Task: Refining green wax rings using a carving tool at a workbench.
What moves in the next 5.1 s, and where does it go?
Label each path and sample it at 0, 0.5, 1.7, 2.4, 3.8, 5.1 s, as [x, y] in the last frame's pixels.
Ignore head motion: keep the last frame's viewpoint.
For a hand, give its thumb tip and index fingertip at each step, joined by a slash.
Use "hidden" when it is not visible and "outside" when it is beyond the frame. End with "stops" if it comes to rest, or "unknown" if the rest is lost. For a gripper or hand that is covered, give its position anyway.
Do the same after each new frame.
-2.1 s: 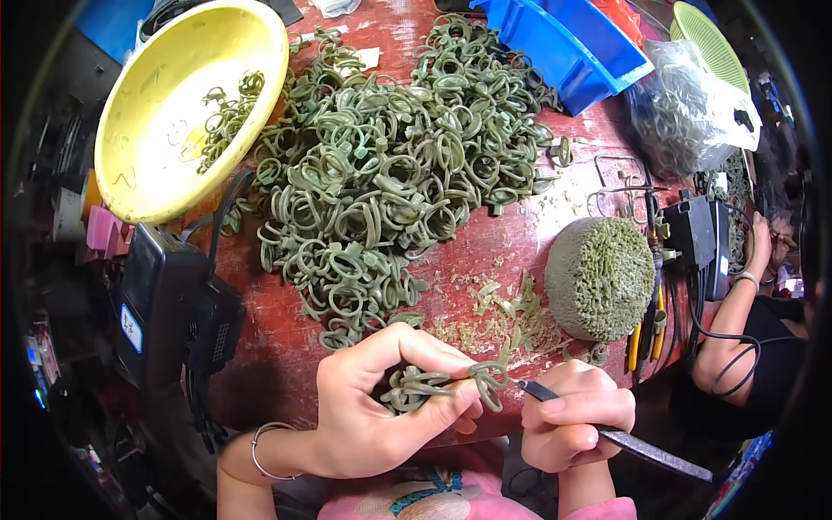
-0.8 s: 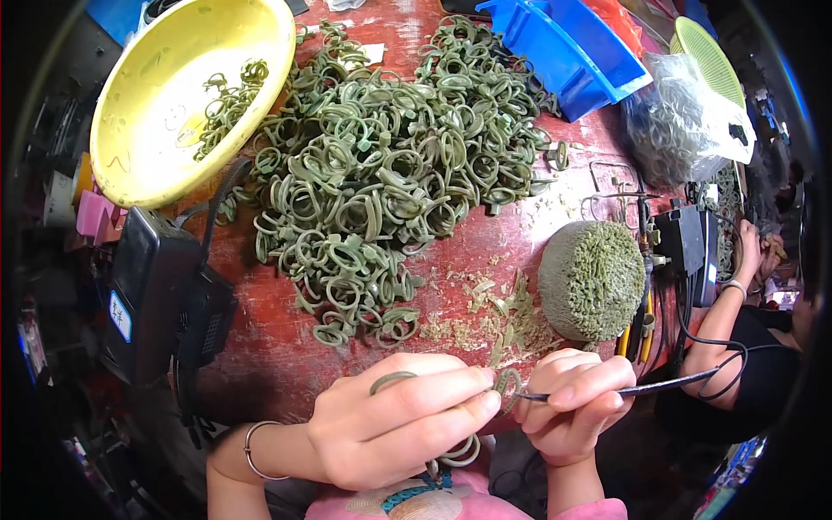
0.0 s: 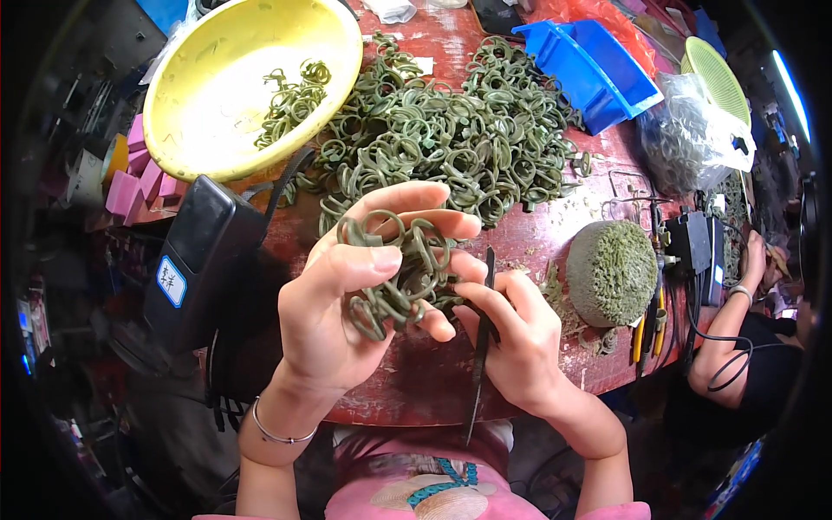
dark metal carving tool: [482, 344] [539, 356] [603, 398] [625, 381] [625, 371] [628, 379]
handful of green wax rings: [400, 273] [452, 328] [465, 376] [464, 366] [453, 325] [476, 374]
left hand: [378, 241]/[434, 195] [504, 333]/[514, 295] [500, 344]/[515, 322] [508, 342]/[511, 319] [504, 323]/[494, 302] [522, 377]/[521, 346]
right hand: [470, 313]/[472, 292] [517, 321]/[535, 297] [544, 359]/[557, 324] [560, 357]/[571, 326] [550, 363]/[549, 336] [595, 378]/[574, 347]

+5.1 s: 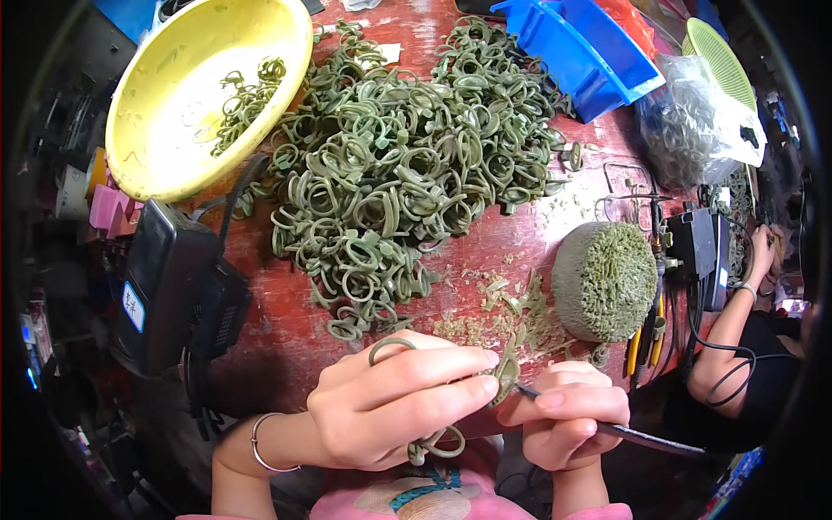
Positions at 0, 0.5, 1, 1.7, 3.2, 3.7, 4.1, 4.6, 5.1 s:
dark metal carving tool: [608, 429] [623, 413] [622, 380] [592, 431] [597, 418] [614, 395] [625, 375] [633, 377] [625, 406]
handful of green wax rings: [429, 416] [427, 418] [419, 408] [417, 366] [443, 358] [447, 369] [445, 371] [451, 379] [440, 374]
left hand: [481, 423]/[484, 385] [480, 430]/[490, 405] [477, 395]/[469, 372] [466, 361]/[451, 345] [468, 367]/[467, 357] [471, 364]/[473, 355] [488, 369]/[487, 348] [486, 368]/[492, 349] [481, 368]/[488, 352]
right hand: [570, 425]/[549, 387] [600, 428]/[548, 403] [588, 372]/[551, 356] [512, 396]/[522, 368] [544, 398]/[530, 379] [542, 389]/[520, 369] [570, 364]/[539, 356] [556, 363]/[533, 353] [567, 399]/[530, 378]

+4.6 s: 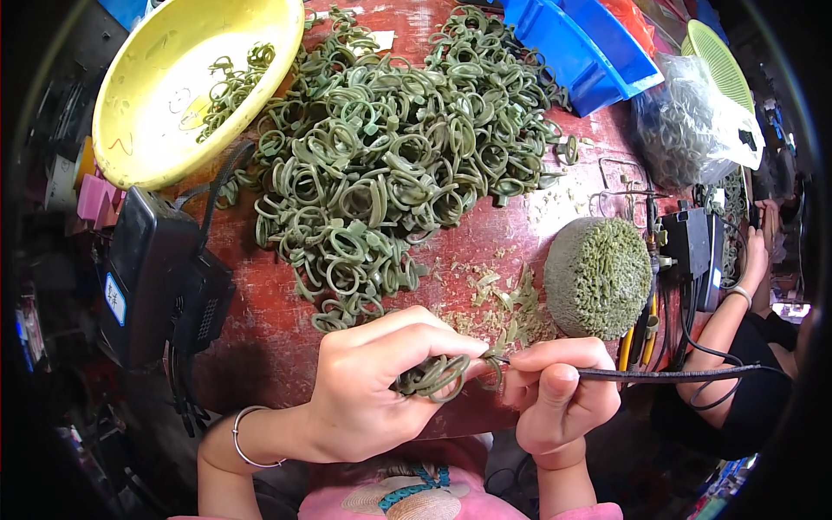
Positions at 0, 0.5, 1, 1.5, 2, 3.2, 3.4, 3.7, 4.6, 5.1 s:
dark metal carving tool: [624, 376] [616, 406] [619, 387] [618, 389] [608, 406] [596, 416] [594, 415] [591, 426] [583, 429] [569, 443]
handful of green wax rings: [435, 376] [425, 371] [430, 384] [431, 383] [421, 376] [417, 388] [418, 393] [421, 394] [415, 400] [415, 389]
left hand: [472, 364]/[478, 345] [466, 365]/[475, 348] [462, 371]/[480, 352] [475, 374]/[479, 352] [468, 373]/[472, 353] [463, 386]/[459, 361] [464, 384]/[457, 363] [462, 386]/[457, 364] [449, 384]/[455, 367] [461, 380]/[449, 363]
right hand: [545, 361]/[521, 349] [557, 398]/[518, 376] [544, 378]/[516, 369] [546, 383]/[530, 361] [560, 405]/[535, 375] [535, 425]/[519, 383] [530, 415]/[517, 375] [499, 424]/[502, 390] [493, 413]/[505, 376] [488, 401]/[508, 375]

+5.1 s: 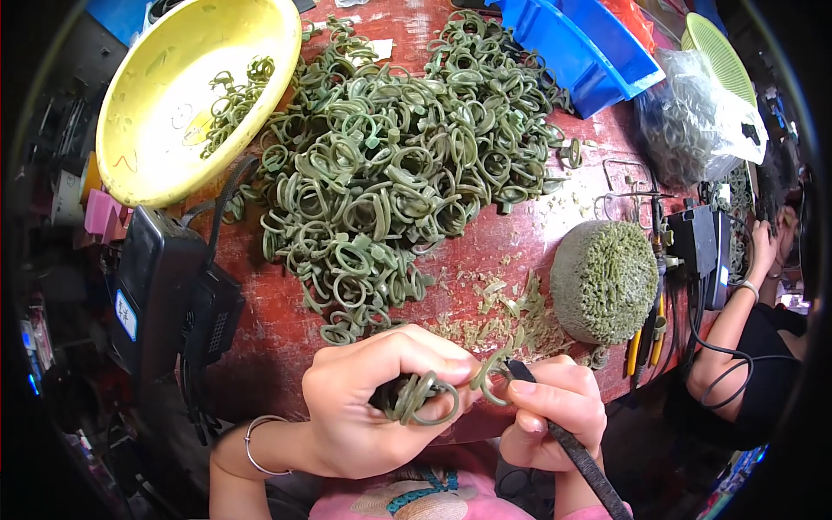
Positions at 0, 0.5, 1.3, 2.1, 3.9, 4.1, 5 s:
dark metal carving tool: [572, 447] [566, 444] [615, 427] [585, 452] [602, 421] [611, 398] [585, 425]
handful of green wax rings: [419, 396] [419, 379] [417, 365] [437, 379] [433, 381] stops
left hand: [464, 387]/[451, 371] [463, 385]/[450, 373] [460, 376]/[448, 360] [464, 387]/[462, 378] [466, 387]/[464, 372] [470, 387]/[471, 372] [461, 381]/[475, 358]
right hand: [492, 407]/[510, 382] [492, 389]/[498, 382] [557, 412]/[553, 385] [492, 422]/[508, 398] [538, 459]/[507, 420] [611, 407]/[550, 395] [513, 410]/[498, 390]

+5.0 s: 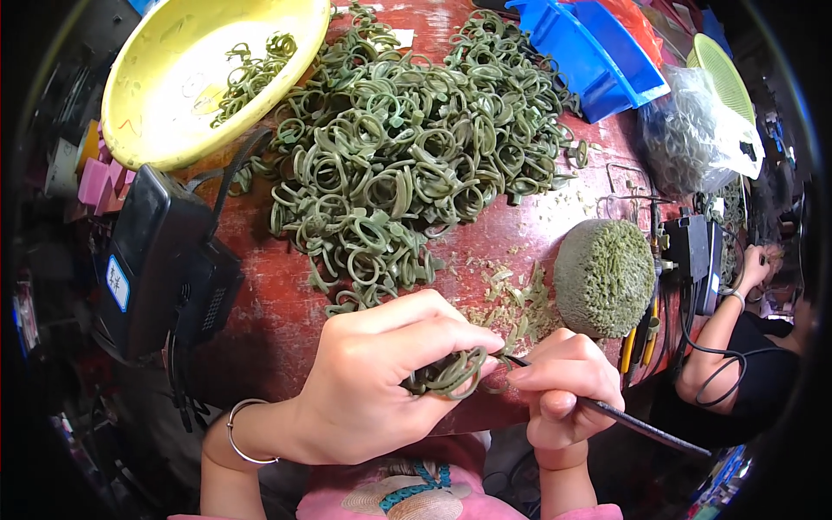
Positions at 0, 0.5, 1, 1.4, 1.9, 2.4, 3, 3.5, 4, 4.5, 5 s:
dark metal carving tool: [603, 408] [620, 411] [612, 418] [614, 408] [609, 408] [588, 448] [618, 415] [610, 422] [610, 419] [609, 413] [620, 420]
left hand: [477, 366]/[494, 342] [485, 367]/[495, 339] [479, 371]/[496, 344] [479, 372]/[499, 346] [484, 371]/[505, 344] [466, 385]/[495, 352] [485, 383]/[507, 356] [493, 387]/[499, 361] [493, 376]/[500, 346] [478, 370]/[496, 352] [478, 375]/[497, 359]
right hand: [534, 393]/[517, 375] [591, 414]/[541, 396] [561, 410]/[523, 384] [560, 393]/[524, 373] [569, 394]/[525, 377] [505, 427]/[504, 394] [590, 408]/[540, 391] [563, 418]/[522, 395] [561, 408]/[524, 388] [551, 404]/[521, 384] [554, 419]/[522, 392]

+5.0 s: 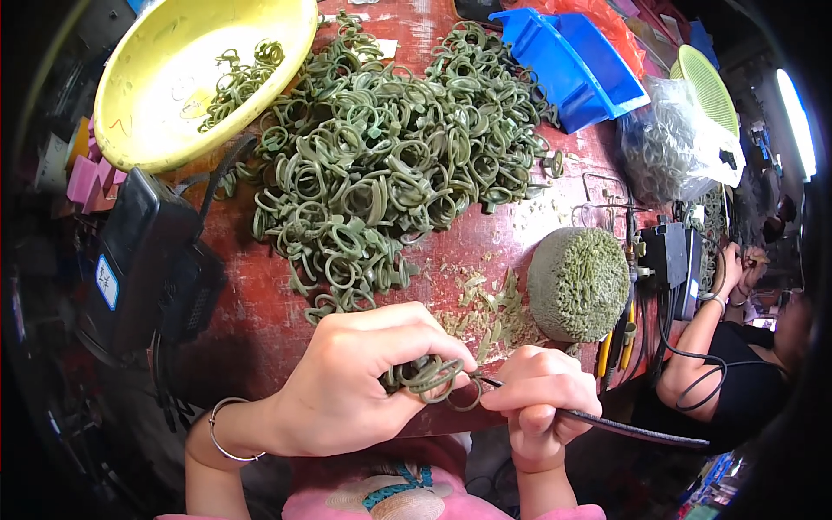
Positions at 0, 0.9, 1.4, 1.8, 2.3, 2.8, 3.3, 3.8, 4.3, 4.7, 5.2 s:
dark metal carving tool: [589, 419] [586, 410] [599, 397] [603, 383] [598, 382] [595, 415] [605, 380] [609, 391] [591, 396] [600, 397] [601, 388]
handful of green wax rings: [426, 376] [424, 373] [417, 366] [418, 365] [414, 364] [414, 363] [421, 371] [420, 374] [416, 365] [420, 381] [414, 370]
left hand: [451, 376]/[468, 360] [472, 379]/[477, 353] [463, 371]/[471, 344] [465, 373]/[468, 347] [467, 373]/[469, 361] [466, 371]/[468, 359] [471, 376]/[476, 359] [468, 370]/[473, 351] [477, 371]/[466, 347] [466, 372]/[471, 347] [468, 365]/[460, 346]
right hand: [523, 416]/[492, 392] [533, 403]/[502, 389] [567, 419]/[535, 373] [540, 381]/[509, 366] [542, 403]/[502, 382] [530, 425]/[519, 383] [557, 394]/[502, 384] [548, 386]/[498, 383] [537, 388]/[502, 374] [514, 387]/[498, 367] [534, 375]/[510, 365]

